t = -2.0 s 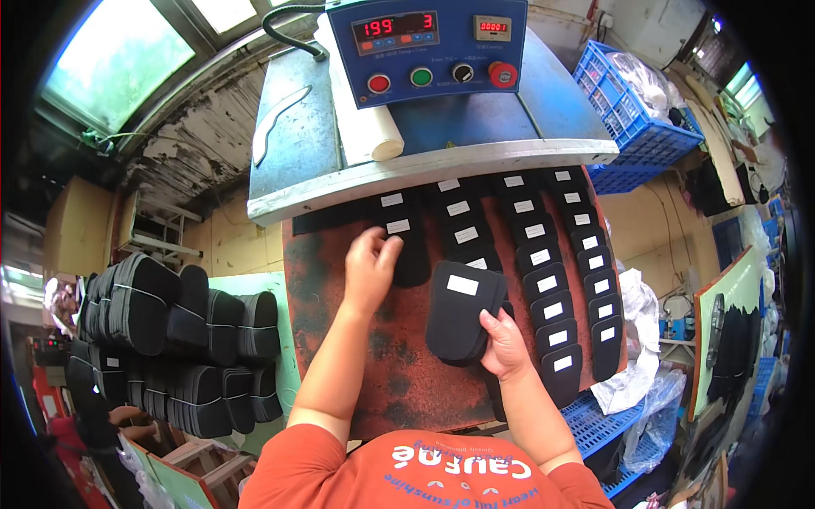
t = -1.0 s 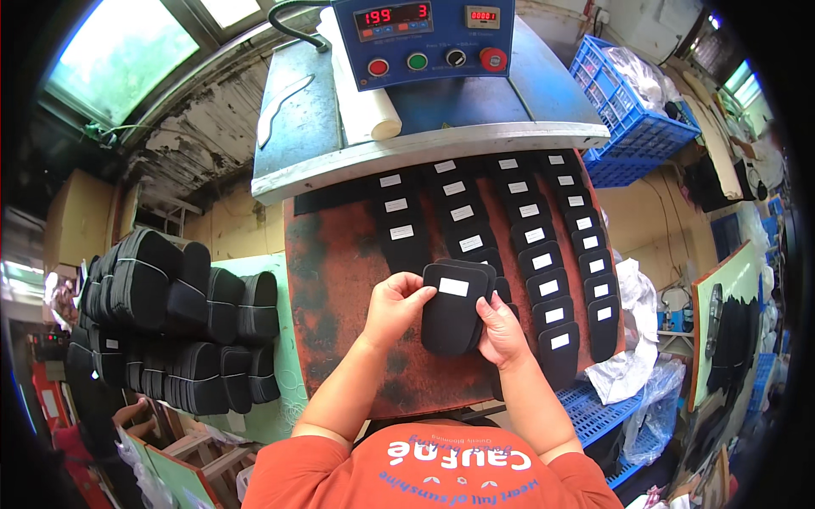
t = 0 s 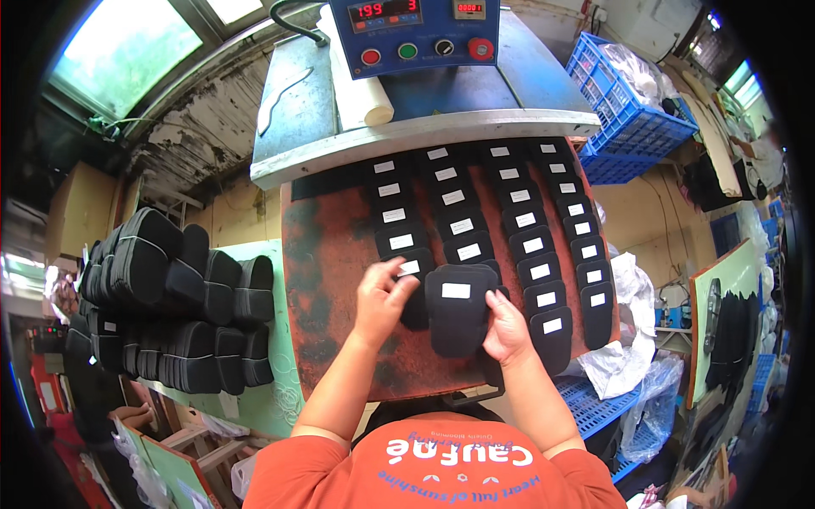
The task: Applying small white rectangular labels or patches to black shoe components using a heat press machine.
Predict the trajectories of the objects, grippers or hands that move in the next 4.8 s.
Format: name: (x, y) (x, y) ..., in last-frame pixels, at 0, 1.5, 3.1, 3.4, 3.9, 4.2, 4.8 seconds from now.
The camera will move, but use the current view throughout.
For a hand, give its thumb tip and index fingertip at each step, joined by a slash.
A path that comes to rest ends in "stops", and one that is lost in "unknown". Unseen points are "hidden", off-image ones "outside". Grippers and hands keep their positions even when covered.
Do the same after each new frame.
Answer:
stack of black labelled shoe pieces: (458, 310) (431, 354) hidden hidden hidden hidden hidden
stack of black labelled shoe pieces: hidden hidden (290, 388) (316, 334) (280, 428) (261, 411) (262, 402)
left hand: (408, 281)/(401, 265) (409, 343)/(400, 327) (308, 425)/(295, 416) (331, 431)/(329, 428) (246, 430)/(257, 425) (254, 418)/(252, 414) (256, 410)/(242, 395)
right hand: (489, 292)/(473, 280) (461, 363)/(463, 334) (298, 378)/(290, 336) (324, 309)/(308, 307) (262, 416)/(271, 387) (254, 404)/(263, 383) (266, 399)/(255, 393)

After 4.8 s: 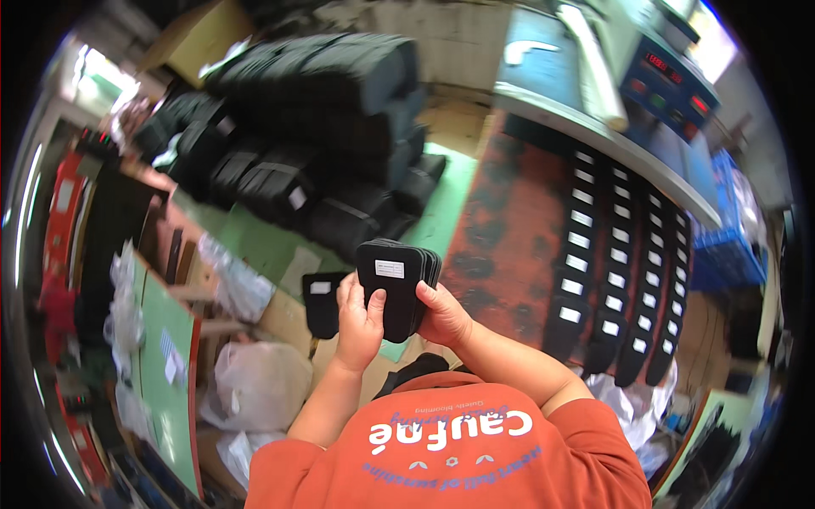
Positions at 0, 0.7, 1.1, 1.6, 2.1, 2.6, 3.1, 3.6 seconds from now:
stack of black labelled shoe pieces: (396, 286) (570, 272) (555, 242) (556, 237) (548, 242) (545, 253) (541, 266) (537, 289)
left hand: (381, 291)/(367, 269) (516, 149)/(508, 149) (539, 204)/(536, 197) (538, 188)/(532, 176) (536, 207)/(534, 193) (529, 227)/(530, 210) (523, 243)/(521, 230) (517, 266)/(515, 259)
right hand: (418, 282)/(390, 273) (588, 278)/(577, 258) (569, 242)/(570, 233) (577, 238)/(568, 226) (568, 240)/(560, 230) (572, 250)/(564, 241) (575, 263)/(565, 252) (574, 281)/(557, 267)

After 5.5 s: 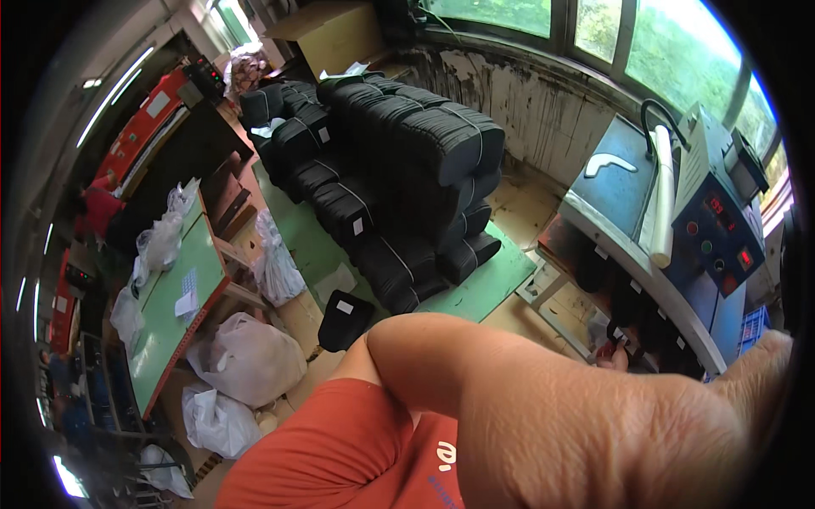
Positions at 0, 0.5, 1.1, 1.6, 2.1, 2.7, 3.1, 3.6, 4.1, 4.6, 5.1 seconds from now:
thick stack of black shoe pieces: hidden hidden hidden hidden hidden (341, 217) (392, 300) (487, 347) (417, 337) stops
red sliding heat press tray: (618, 299) (612, 296) (626, 300) (628, 297) (630, 299) (632, 298) (634, 298) (634, 298) (634, 298) (634, 298) (637, 306)
left hand: (662, 476)/outside (694, 330)/(704, 347) (650, 481)/(688, 476) unknown
right hand: (614, 343)/(608, 342) (655, 353)/(648, 356) (626, 315)/(621, 317) (631, 308)/(625, 309) (633, 308)/(626, 310) (412, 320)/(428, 253) (445, 305)/(484, 260) (533, 348)/(519, 335) (448, 334)/(450, 324) (540, 319)/(525, 319) (642, 343)/(629, 320)

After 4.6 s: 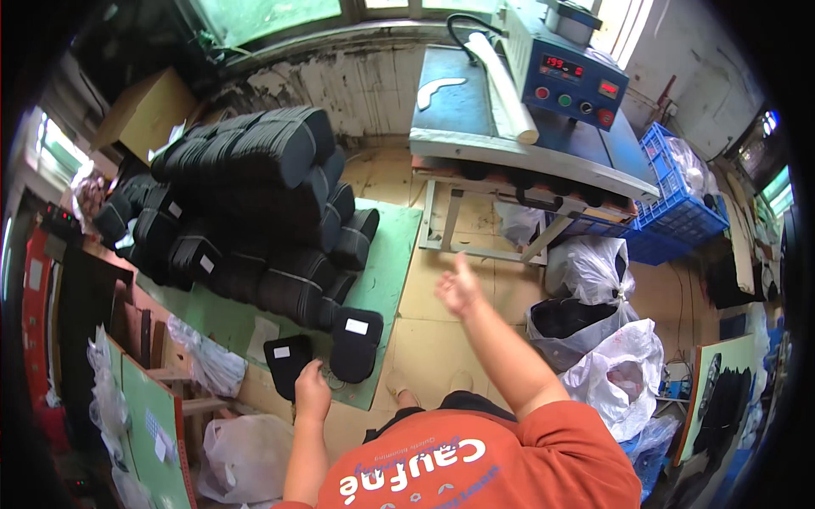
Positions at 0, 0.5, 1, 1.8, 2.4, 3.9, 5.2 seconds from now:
red sliding heat press tray: (535, 182) (538, 192) (551, 224) (546, 269) (516, 260) stops
bundle of black labelled shoe pieces: hidden hidden hidden (541, 347) (529, 348) (510, 282) (498, 300)
left hand: (313, 376)/(315, 366) (325, 376)/(327, 370) (466, 296)/(466, 291) (568, 299)/(555, 289) (542, 256)/(539, 247) (484, 281)/(482, 262) (443, 370)/(440, 365)
right hand: (457, 255)/(445, 264) (564, 219)/(540, 208) (562, 313)/(535, 309) (565, 369)/(546, 352) (530, 368)/(533, 349) (518, 326)/(530, 287) (517, 323)/(515, 256)

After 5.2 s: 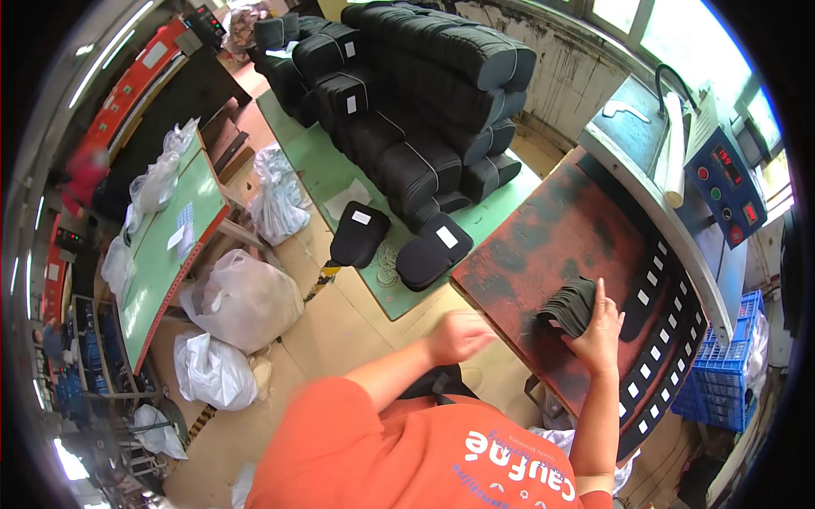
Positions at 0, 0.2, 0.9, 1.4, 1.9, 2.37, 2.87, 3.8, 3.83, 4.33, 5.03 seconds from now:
bundle of black labelled shoe pieces: (569, 308) (594, 321) (461, 303) (576, 420) (524, 501) hidden hidden hidden hidden hidden hidden
bundle of black labelled shoe pieces: hidden hidden hidden hidden hidden hidden hidden (615, 386) (618, 388) (635, 407) (631, 390)
white rubber band: hidden hidden (414, 234) (503, 316) (514, 480) hidden hidden hidden hidden hidden hidden
left hand: (486, 331)/(486, 325) (390, 286)/(390, 283) (412, 247)/(415, 241) (452, 299)/(440, 307) (488, 463)/(502, 468) (527, 464)/(531, 461) (635, 239)/(625, 227) (636, 350)/(631, 358) (633, 355)/(627, 364) (652, 375)/(651, 376) (655, 340)/(643, 357)
right hand: (568, 341)/(608, 282) (584, 338)/(624, 294) (484, 332)/(469, 278) (560, 427)/(565, 372) outside/(548, 494) outside (596, 330)/(624, 322) (596, 413)/(611, 405) (600, 414)/(616, 405) (614, 436)/(637, 429) (599, 419)/(648, 402)

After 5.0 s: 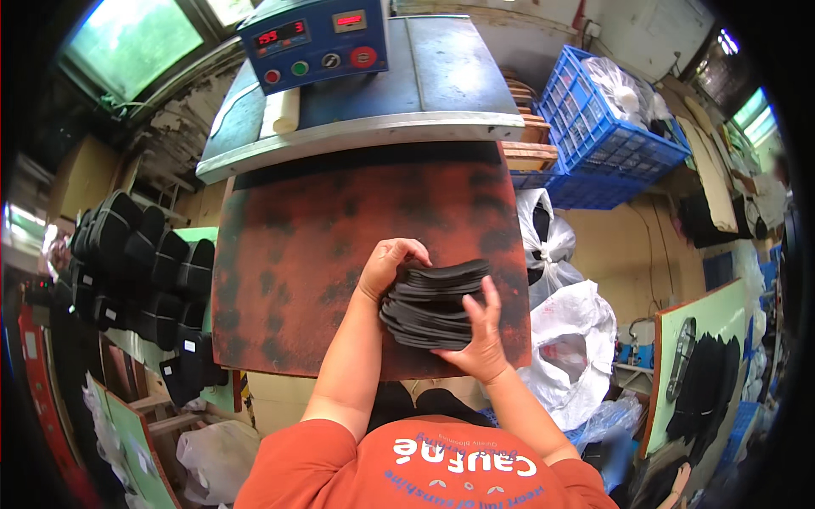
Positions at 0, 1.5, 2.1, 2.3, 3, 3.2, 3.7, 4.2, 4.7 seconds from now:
bundle of black labelled shoe pieces: (433, 304) (440, 305) (291, 369) (253, 383) (247, 429) (334, 471) (541, 484) hidden hidden
white rubber band: hidden hidden hidden (209, 373) (254, 391) (275, 398) (541, 472) hidden hidden
left hand: (400, 242)/(423, 260) (421, 342)/(406, 295) (228, 374)/(228, 373) (212, 375)/(211, 375) (209, 394)/(219, 400) (258, 395)/(269, 403) (466, 500)/(486, 494) (402, 454)/(407, 443) (226, 396)/(229, 392)
right hand: (437, 354)/(464, 297) (447, 329)/(463, 248) unknown

